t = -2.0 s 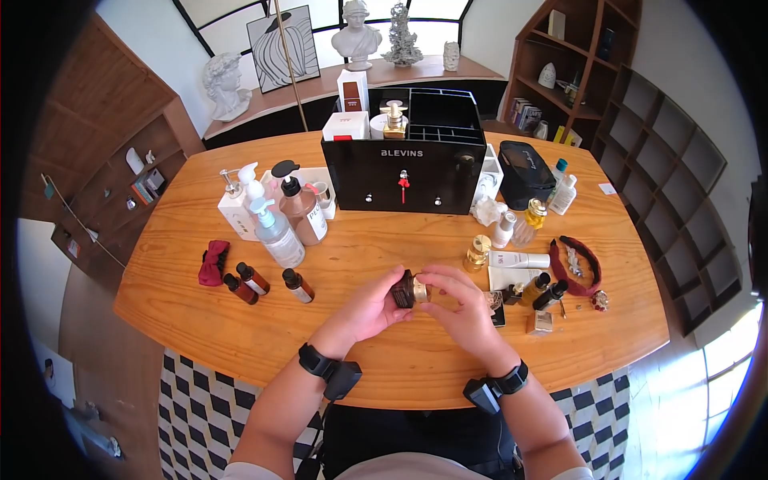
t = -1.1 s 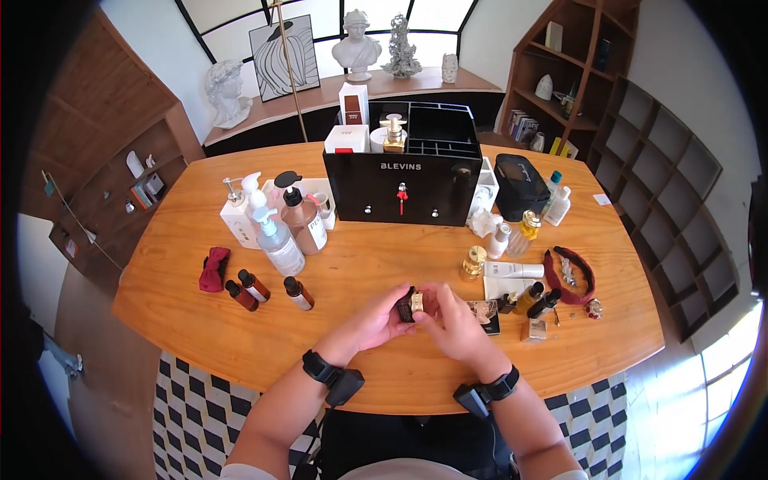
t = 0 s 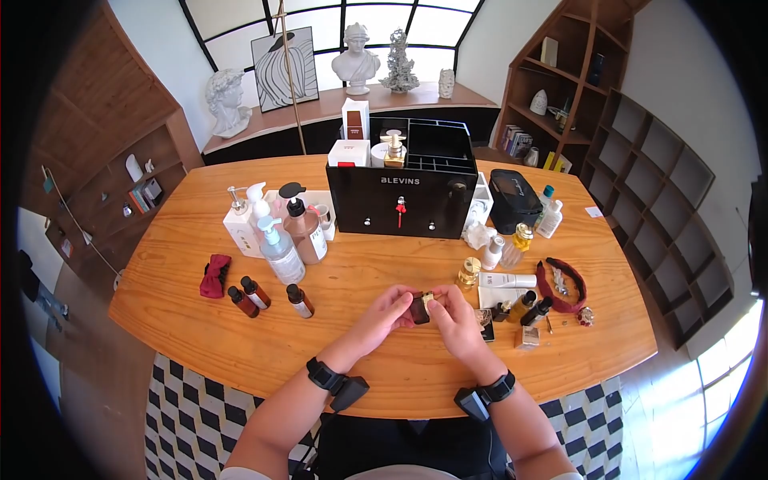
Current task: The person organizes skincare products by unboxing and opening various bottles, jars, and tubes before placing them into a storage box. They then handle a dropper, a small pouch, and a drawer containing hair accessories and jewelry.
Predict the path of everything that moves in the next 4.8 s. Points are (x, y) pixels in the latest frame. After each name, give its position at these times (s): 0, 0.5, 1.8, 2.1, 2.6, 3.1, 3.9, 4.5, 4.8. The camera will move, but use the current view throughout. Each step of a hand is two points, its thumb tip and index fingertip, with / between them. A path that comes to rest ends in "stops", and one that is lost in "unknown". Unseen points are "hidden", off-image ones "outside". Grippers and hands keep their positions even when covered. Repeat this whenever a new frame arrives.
dark brown jar with gold lid: (421, 308) (408, 280) (412, 304) (413, 308) (444, 135) (449, 139) (454, 146) stops
left hand: (407, 296)/(417, 293) (388, 282)/(401, 271) (399, 285)/(420, 293) (398, 290)/(421, 298) (389, 283)/(417, 294) (392, 283)/(419, 296) (410, 305)/(416, 300) (403, 294)/(415, 301) (402, 294)/(416, 301)
right hand: (430, 303)/(433, 296) (434, 298)/(433, 286) (424, 316)/(428, 285) (423, 320)/(423, 297) (451, 131)/(449, 126) (454, 143)/(447, 143) (522, 159)/(519, 154) (586, 315)/(596, 303) (584, 317)/(596, 300)

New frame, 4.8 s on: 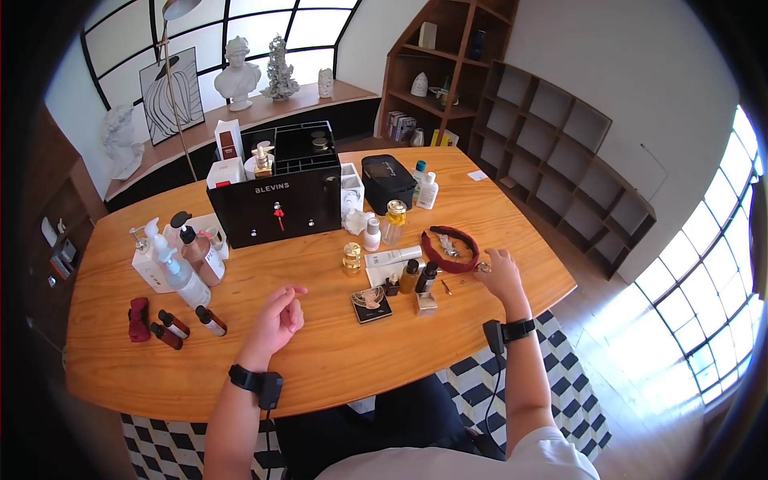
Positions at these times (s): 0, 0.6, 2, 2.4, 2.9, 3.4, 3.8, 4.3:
glass perfume bottle with yellow bow: (394, 222) (393, 222) (297, 126) (290, 136) stops
larger gold cream jar: (352, 253) (352, 253) (352, 253) (352, 253) (352, 253) (352, 253) (331, 261) (298, 275)
small gold cream jar: (350, 266) (350, 266) (350, 266) (350, 266) (350, 266) (350, 266) (350, 266) (292, 289)
left hand: (289, 289)/(303, 293) (289, 290)/(302, 292) (284, 289)/(301, 291) (278, 288)/(297, 288) (281, 291)/(297, 289) (284, 291)/(302, 290) (283, 289)/(299, 290) (277, 279)/(290, 279)
right hand: (479, 272)/(488, 253) (400, 226)/(403, 195) (289, 131)/(310, 110) (282, 149)/(298, 129) (277, 116)/(285, 117) (356, 266)/(351, 245) (353, 273)/(345, 259) (300, 294)/(299, 270)

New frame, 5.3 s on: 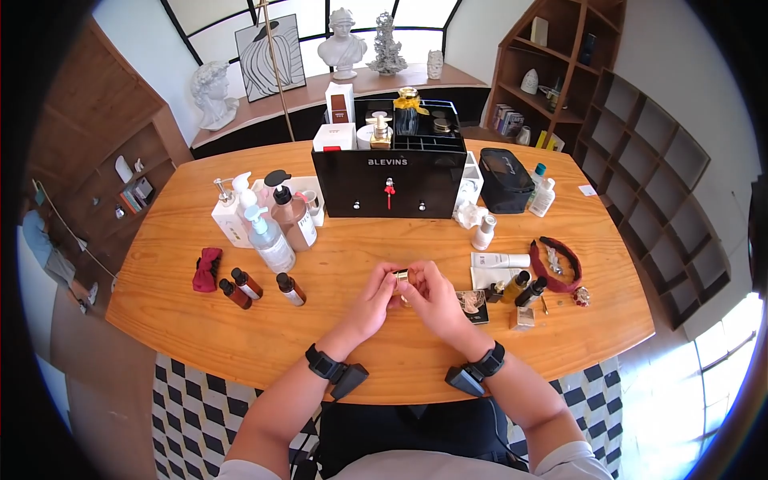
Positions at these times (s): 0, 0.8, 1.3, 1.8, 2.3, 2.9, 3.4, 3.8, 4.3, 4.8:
larger gold cream jar: (400, 278) (391, 276) (368, 272) (374, 274) (372, 276) (379, 274) (388, 280) (390, 284) stops
left hand: (390, 273)/(402, 274) (372, 263)/(394, 272) (355, 254)/(382, 267) (358, 252)/(382, 270) (358, 253)/(386, 272) (358, 252)/(381, 274) (367, 262)/(390, 274) (378, 265)/(386, 281) (379, 264)/(387, 281) (383, 266)/(395, 283)
right hand: (401, 288)/(410, 273) (409, 290)/(406, 266) (416, 277)/(413, 256) (423, 272)/(409, 254) (425, 274)/(407, 257) (420, 279)/(405, 258) (408, 292)/(408, 264) (403, 299)/(402, 274) (405, 301)/(401, 279) (408, 295)/(415, 281)

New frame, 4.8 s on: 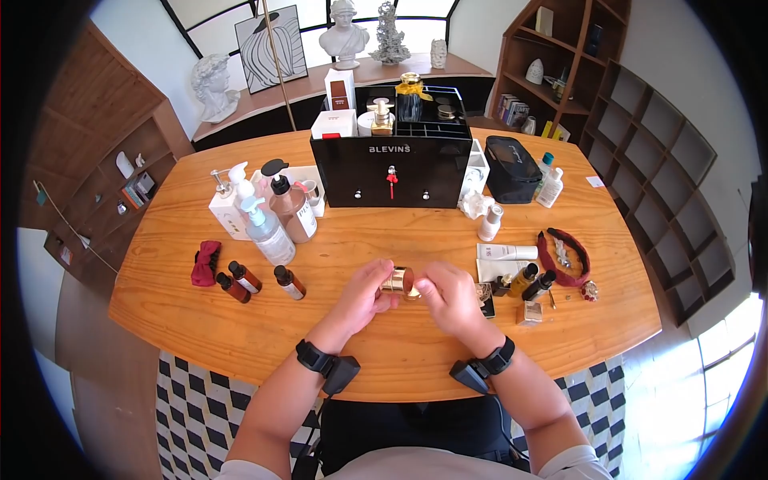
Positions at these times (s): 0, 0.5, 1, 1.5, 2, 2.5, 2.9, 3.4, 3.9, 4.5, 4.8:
larger gold cream jar: (394, 280) (394, 278) (395, 275) (396, 273) (395, 276) (396, 275) (399, 273) (390, 262) (391, 263) (392, 265) (387, 260)
left hand: (385, 258)/(397, 275) (384, 258)/(394, 272) (381, 259)/(390, 267) (389, 268)/(395, 265) (388, 270)/(395, 267) (389, 271)/(397, 268) (390, 274)/(397, 270) (368, 253)/(395, 266) (370, 255)/(398, 266) (372, 255)/(400, 266) (366, 252)/(396, 264)
right hand: (411, 289)/(419, 274) (407, 293)/(405, 262) (409, 290)/(408, 262) (406, 289)/(411, 259) (404, 292)/(411, 263) (406, 291)/(411, 263) (410, 288)/(414, 257) (408, 288)/(411, 256) (414, 286)/(410, 261) (412, 287)/(405, 258) (415, 284)/(411, 261)

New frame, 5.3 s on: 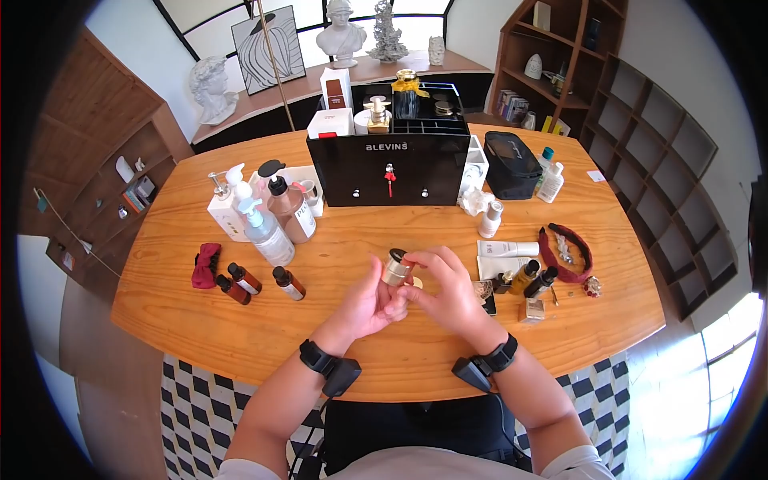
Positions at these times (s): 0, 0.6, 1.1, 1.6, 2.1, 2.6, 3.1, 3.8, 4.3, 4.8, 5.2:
larger gold cream jar: (397, 268) (405, 273) (405, 271) (404, 272) (405, 272) (405, 271) (405, 271) (401, 269) (402, 271) (405, 272) (414, 214)
left hand: (369, 255)/(410, 276) (384, 262)/(409, 276) (385, 261)/(415, 273) (385, 261)/(417, 272) (385, 264)/(416, 273) (384, 263)/(419, 272) (383, 262)/(417, 273) (382, 257)/(417, 268) (380, 258)/(411, 261) (385, 263)/(409, 265) (363, 253)/(378, 261)
right hand: (405, 291)/(412, 257) (409, 286)/(414, 256) (416, 285)/(414, 253) (413, 287)/(413, 254) (417, 286)/(413, 254) (411, 287)/(413, 253) (412, 286)/(413, 254) (405, 289)/(415, 253) (406, 291)/(414, 260) (402, 292)/(414, 273) (413, 225)/(431, 201)

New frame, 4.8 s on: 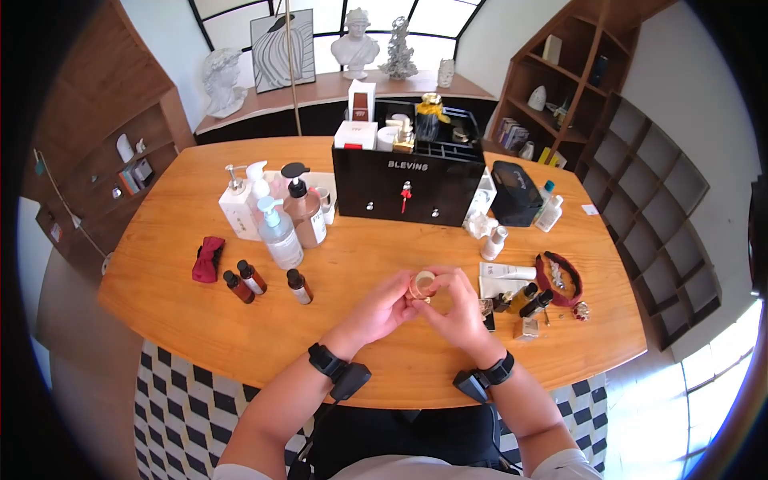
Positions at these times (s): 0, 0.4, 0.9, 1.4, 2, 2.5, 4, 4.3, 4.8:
larger gold cream jar: (422, 284) (438, 232) (455, 132) (460, 137) (466, 144) stops
small gold cream jar: (426, 301) (426, 301) (426, 301) (426, 301) (426, 301) (412, 281) (409, 287) stops
left hand: (403, 274)/(424, 278) (383, 264)/(397, 272) (375, 257)/(390, 270) (377, 256)/(393, 271) (371, 254)/(389, 267) (400, 272)/(406, 279) (400, 276)/(411, 285) (401, 272)/(412, 281) (395, 269)/(409, 280)
right hand: (417, 303)/(432, 286) (436, 242)/(454, 222) (461, 135)/(457, 126) (449, 134)/(456, 139) (423, 281)/(438, 273) (416, 294)/(425, 278) (422, 296)/(429, 273) (422, 296)/(428, 271) (428, 295)/(424, 276)

